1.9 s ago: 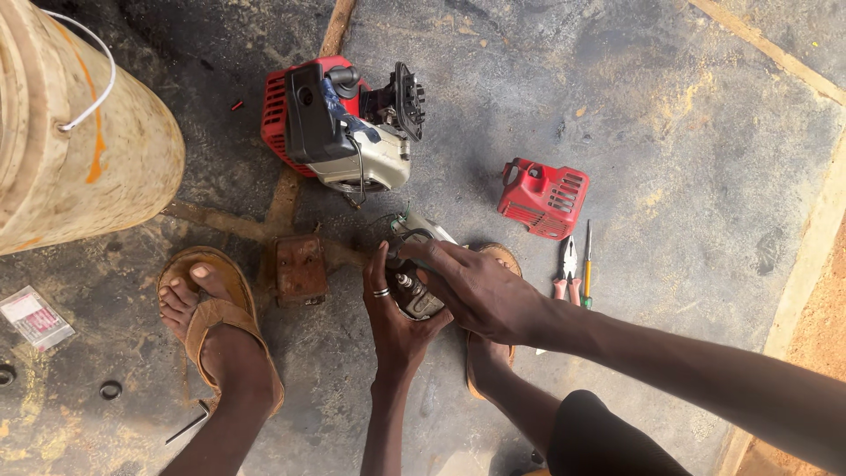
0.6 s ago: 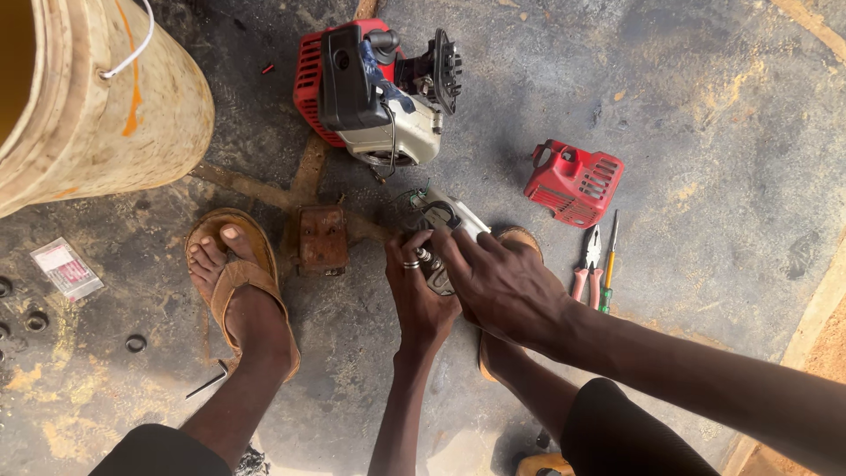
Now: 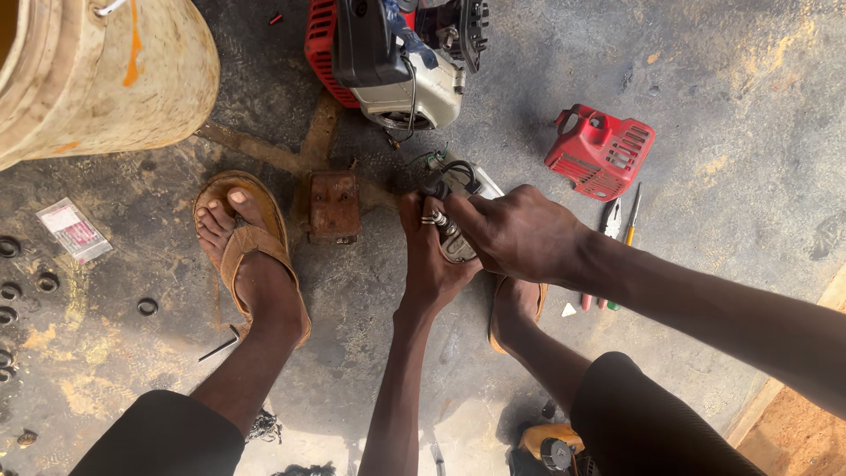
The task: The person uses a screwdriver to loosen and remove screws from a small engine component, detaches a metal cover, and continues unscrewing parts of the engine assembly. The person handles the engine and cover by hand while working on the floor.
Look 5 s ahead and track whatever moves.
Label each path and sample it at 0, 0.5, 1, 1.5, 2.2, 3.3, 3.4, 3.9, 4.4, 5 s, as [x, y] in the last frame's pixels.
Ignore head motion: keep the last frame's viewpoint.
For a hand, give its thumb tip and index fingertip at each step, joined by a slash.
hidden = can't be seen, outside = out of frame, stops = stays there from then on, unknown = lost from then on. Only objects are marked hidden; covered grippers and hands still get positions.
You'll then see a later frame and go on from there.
teal T-handle screwdriver: hidden hidden hidden hidden [507, 216] [491, 232] [485, 236] [487, 242] [485, 249] [484, 242]
small bare metal engine with spark plug: [457, 212] [460, 208] [474, 196] [470, 211] [475, 207] [481, 218] stops
left hand: [488, 248]/[451, 203] [503, 240]/[458, 204] [491, 243]/[472, 196] [490, 266]/[456, 174] [495, 226]/[500, 225] [489, 230]/[487, 219] [496, 234]/[488, 219] [482, 231]/[483, 227] [478, 236]/[485, 226] [470, 235]/[482, 224]
right hand: [463, 224]/[463, 212] [475, 186]/[492, 179] [481, 213]/[478, 220] [544, 227]/[486, 218] [531, 261]/[486, 241] [595, 240]/[595, 220] [606, 241]/[606, 219] [584, 245]/[581, 218] [564, 253]/[568, 221] [555, 259]/[558, 221]

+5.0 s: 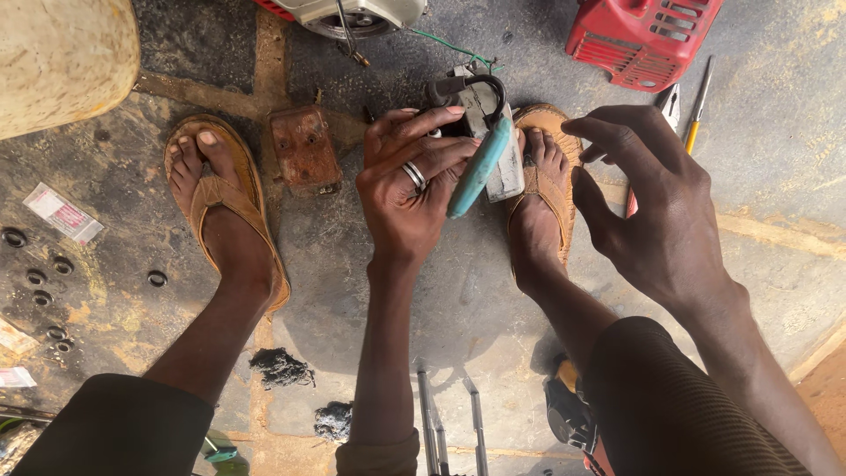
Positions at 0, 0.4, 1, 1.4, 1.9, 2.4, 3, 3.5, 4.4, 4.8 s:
teal T-handle screwdriver: [480, 168] [470, 189] [488, 179] [485, 177] [480, 183] [478, 173] [475, 161] [460, 130] [350, 92] [407, 82]
left hand: [463, 160]/[473, 145] [492, 161]/[480, 130] [491, 166]/[476, 145] [484, 159]/[470, 150] [480, 158]/[462, 151] [477, 160]/[460, 151] [460, 158]/[454, 140] [463, 149]/[459, 127] [369, 110]/[376, 83] [381, 113]/[396, 93]
right hand: [573, 179]/[571, 128] [570, 179]/[568, 127] [564, 185]/[561, 135] [558, 189]/[554, 140] [557, 189]/[551, 142] [556, 191]/[550, 142] [551, 187]/[542, 137] [552, 178]/[547, 126] [558, 150]/[556, 97] [541, 118]/[532, 54]

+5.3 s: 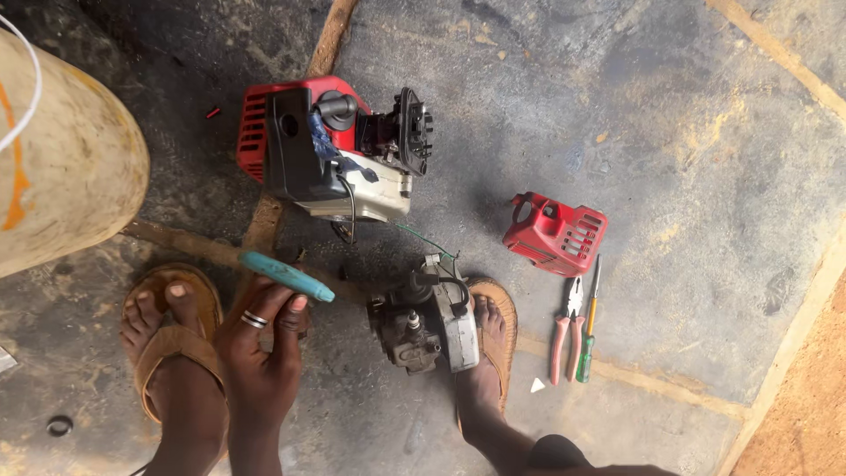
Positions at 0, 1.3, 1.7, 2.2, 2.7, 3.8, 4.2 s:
teal T-handle screwdriver: [287, 276] [551, 296] [566, 340] [520, 425] [454, 393] hidden hidden
small bare metal engine with spark plug: [423, 323] [423, 323] [423, 323] [432, 321] [434, 322] [437, 297] [451, 294]
left hand: [304, 298]/[309, 288] [479, 324]/[503, 303] [482, 359]/[486, 318] [427, 381]/[444, 292] [430, 375]/[449, 306] [438, 339]/[462, 296] [422, 328]/[472, 292]
right hand: [519, 439]/[507, 408] [550, 322]/[549, 283] [560, 364]/[569, 319] [493, 441]/[512, 396] [481, 428]/[464, 378] [429, 367]/[457, 378] [445, 395]/[450, 381]

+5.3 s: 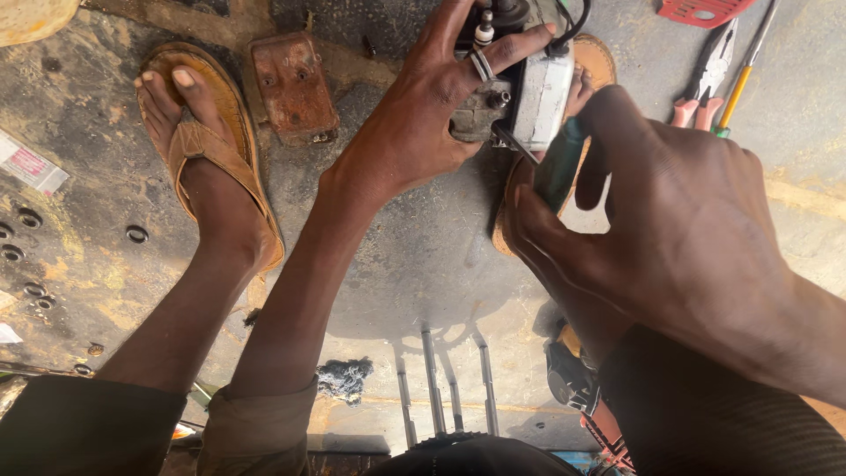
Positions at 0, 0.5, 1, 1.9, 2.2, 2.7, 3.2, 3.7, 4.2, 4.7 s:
teal T-handle screwdriver: [559, 163] [545, 139] [555, 174] [537, 141] [563, 111] [559, 133] [543, 144] [528, 165] [534, 143] [531, 133]
right hand: [525, 204]/[597, 142] [549, 176]/[549, 168] [518, 211]/[539, 145] [500, 208]/[497, 161] [551, 177]/[524, 168] [535, 180]/[564, 110] [534, 216]/[541, 126] [561, 206]/[533, 135] [524, 214]/[522, 186] [570, 186]/[526, 188]

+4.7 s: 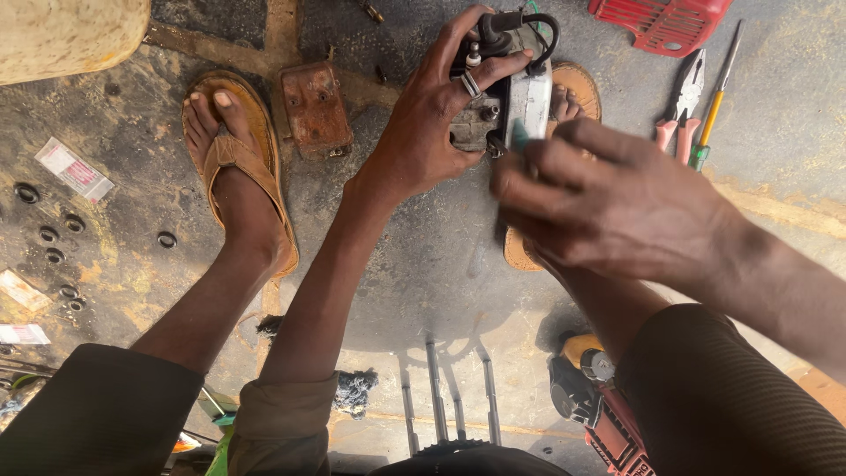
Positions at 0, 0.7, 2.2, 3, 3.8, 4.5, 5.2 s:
teal T-handle screwdriver: [521, 145] [520, 158] [532, 142] [525, 169] [517, 154] [524, 167] [504, 174]
left hand: [498, 153]/[525, 60] [498, 153]/[525, 62] [496, 155]/[522, 54] [505, 147]/[513, 145] [498, 165]/[506, 161] [515, 158]/[509, 144] [515, 149]/[501, 138]
right hand: [557, 192]/[518, 193] [519, 215]/[498, 170] [535, 205]/[510, 167] [562, 132]/[546, 105] [524, 201]/[508, 181] [528, 177]/[539, 102] [543, 160]/[556, 87]

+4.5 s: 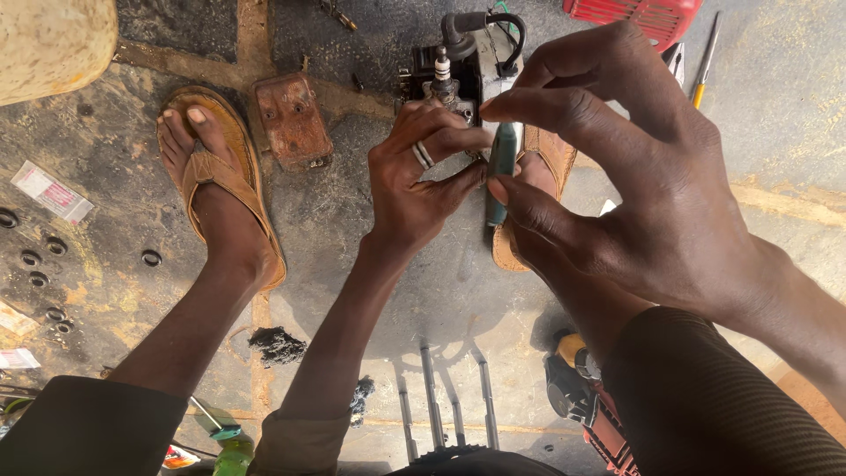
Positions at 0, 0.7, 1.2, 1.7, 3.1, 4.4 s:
teal T-handle screwdriver: [501, 173] [485, 179] [491, 173] [509, 151] [512, 169] [531, 188]
left hand: [495, 162]/[488, 149] [495, 153]/[480, 142] [481, 145]/[470, 140] [480, 158]/[453, 95] [476, 158]/[438, 128] [484, 151]/[427, 122]
right hand: [502, 186]/[506, 111] [517, 168]/[523, 95] [491, 218]/[480, 121] [487, 211]/[485, 127] [461, 180]/[482, 151] [495, 206]/[516, 160]

